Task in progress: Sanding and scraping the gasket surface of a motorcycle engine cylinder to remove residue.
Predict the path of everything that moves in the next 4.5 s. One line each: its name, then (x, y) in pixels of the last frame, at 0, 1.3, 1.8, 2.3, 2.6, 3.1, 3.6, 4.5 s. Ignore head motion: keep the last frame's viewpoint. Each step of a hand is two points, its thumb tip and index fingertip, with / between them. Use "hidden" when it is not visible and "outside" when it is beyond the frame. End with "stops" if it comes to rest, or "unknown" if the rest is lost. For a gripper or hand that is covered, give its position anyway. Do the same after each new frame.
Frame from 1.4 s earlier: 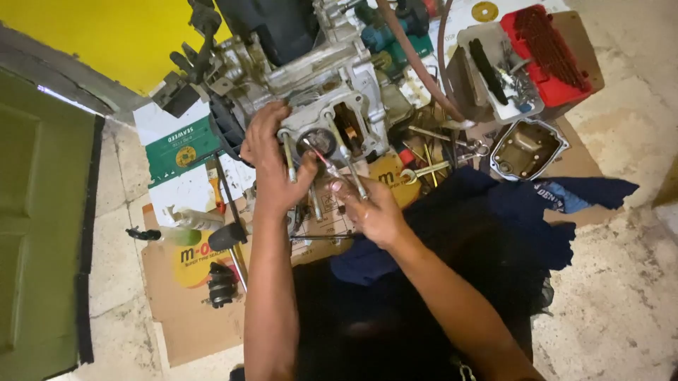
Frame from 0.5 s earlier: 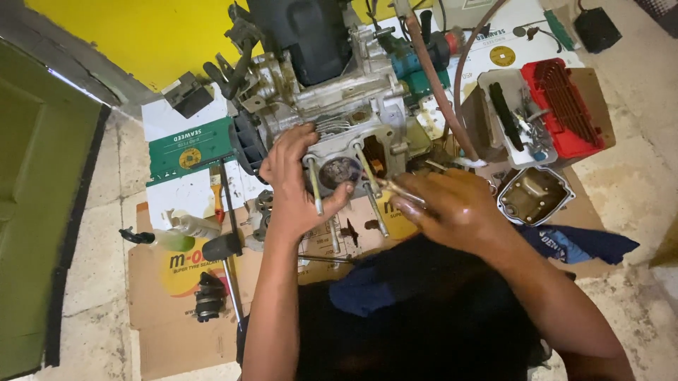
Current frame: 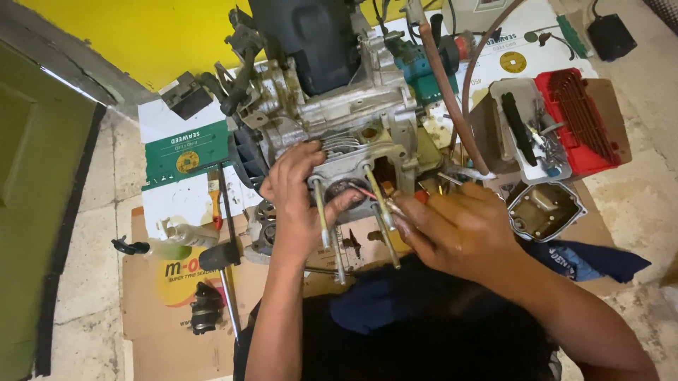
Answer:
small screwdriver with red shaft and clear handle: (390, 204) (381, 193) (379, 194) (382, 194) (386, 193) (384, 191) (382, 190) (386, 185)
right hand: (397, 223)/(394, 201) (413, 188)/(388, 182) (405, 191)/(385, 184) (398, 201)/(384, 184) (402, 203)/(388, 186) (398, 204)/(383, 184) (396, 203)/(384, 180) (392, 197)/(395, 175)

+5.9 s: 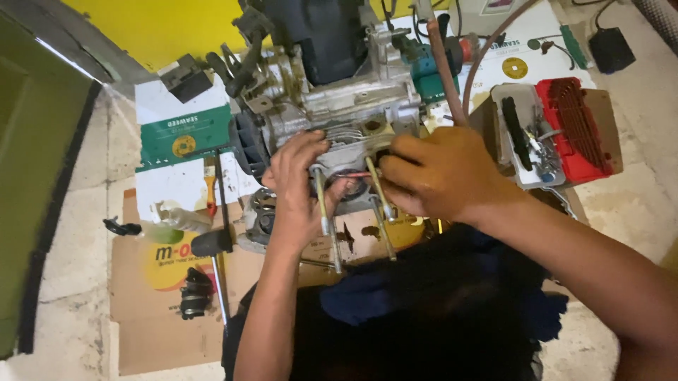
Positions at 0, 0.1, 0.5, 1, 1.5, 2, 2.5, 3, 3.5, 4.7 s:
small screwdriver with red shaft and clear handle: (377, 176) (378, 174) (384, 176) (385, 178) (384, 181) (387, 185) (384, 181) (381, 178) (385, 180) (388, 198)
right hand: (380, 175)/(392, 173) (386, 180)/(396, 176) (393, 190)/(396, 179) (387, 189)/(403, 179) (389, 190)/(400, 184) (394, 204)/(402, 197) (393, 197)/(399, 187) (387, 188)/(395, 181) (390, 194)/(406, 187) (402, 213)/(391, 200)

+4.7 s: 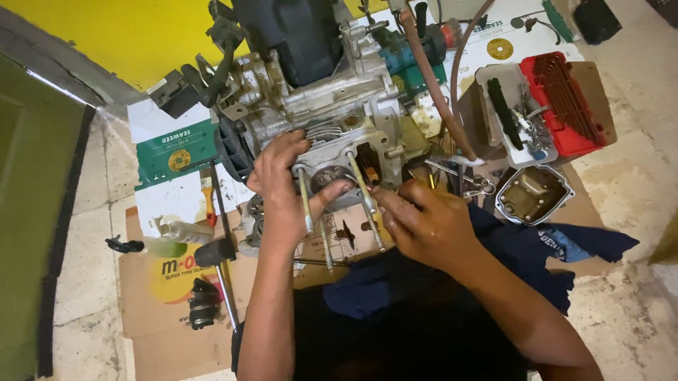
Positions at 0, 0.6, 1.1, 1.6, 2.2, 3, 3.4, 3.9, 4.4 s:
right hand: (388, 206)/(375, 194) (381, 201)/(369, 188) (383, 205)/(374, 196) (380, 221)/(384, 213) (386, 217)/(379, 201) (388, 227)/(379, 205) (391, 220)/(377, 200) (388, 216)/(374, 203) (382, 214)/(374, 203)

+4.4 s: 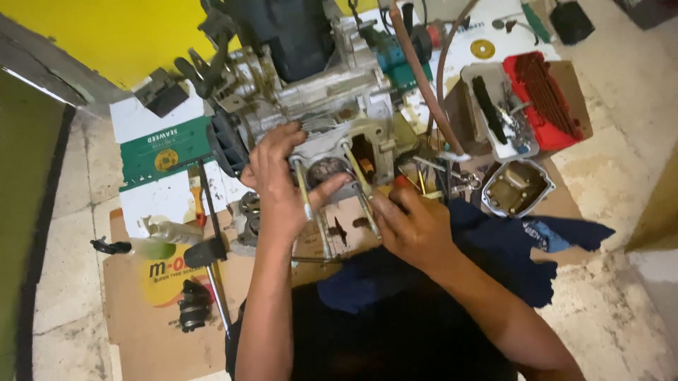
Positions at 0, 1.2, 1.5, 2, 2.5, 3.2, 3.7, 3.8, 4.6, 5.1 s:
small screwdriver with red shaft and clear handle: (369, 195) (373, 191) (373, 190) (373, 197) (370, 195) (371, 175) (367, 179) (365, 164) hidden hidden
left hand: (348, 178)/(302, 136) (325, 188)/(305, 135) (337, 185)/(304, 134) (342, 184)/(303, 134) (343, 184)/(303, 134) (343, 186)/(302, 137) (342, 187)/(302, 136) (342, 186)/(302, 136) (325, 194)/(303, 139) (328, 193)/(301, 138)
right hand: (377, 204)/(370, 194) (392, 202)/(375, 187) (388, 201)/(382, 191) (383, 200)/(386, 191) (379, 205)/(388, 198) (372, 171)/(395, 167) (371, 175)/(380, 162) (369, 162)/(385, 146) (369, 156)/(374, 141) (368, 166)/(360, 136)

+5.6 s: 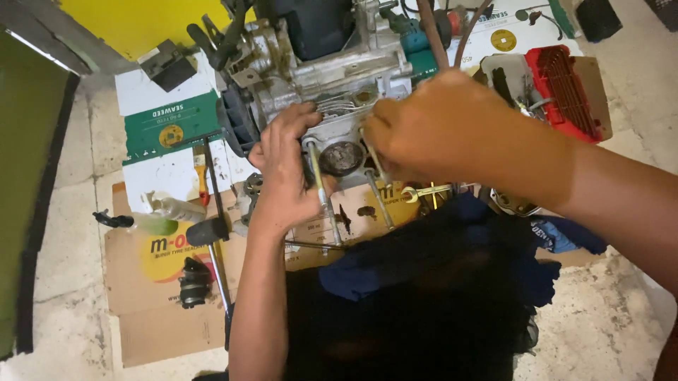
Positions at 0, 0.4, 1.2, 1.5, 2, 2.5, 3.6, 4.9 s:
left hand: (325, 179)/(318, 120) (322, 161)/(319, 120) (327, 167)/(322, 113) (334, 171)/(322, 113) (330, 168)/(322, 114) (330, 165)/(322, 110) (327, 166)/(321, 115) (333, 170)/(321, 113)
right hand: (384, 148)/(394, 123) (392, 157)/(387, 131) (392, 183)/(401, 170) (383, 183)/(404, 165) (389, 177)/(406, 170) (397, 181)/(404, 170) (394, 188)/(414, 176) (383, 183)/(395, 181)

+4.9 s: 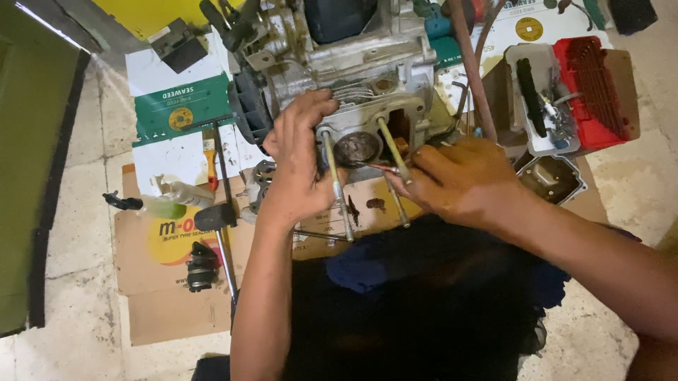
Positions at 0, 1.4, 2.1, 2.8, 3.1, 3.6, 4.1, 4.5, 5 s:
small screwdriver with red shaft and clear handle: (400, 171) (407, 165) (419, 160) (410, 169) (429, 184) (396, 250) (362, 202) (362, 204) (365, 198)
left hand: (347, 161)/(337, 101) (336, 167)/(337, 100) (349, 173)/(337, 102) (379, 162)/(332, 110) (378, 159)/(332, 105) (352, 173)/(333, 104) (363, 172)/(334, 106) stops
right hand: (399, 177)/(411, 176) (405, 181)/(427, 167) (421, 176)/(439, 167) (418, 192)/(421, 171) (429, 204)/(431, 186) (380, 272)/(398, 270) (344, 229)/(353, 205) (343, 213)/(366, 190) (348, 205)/(369, 182)

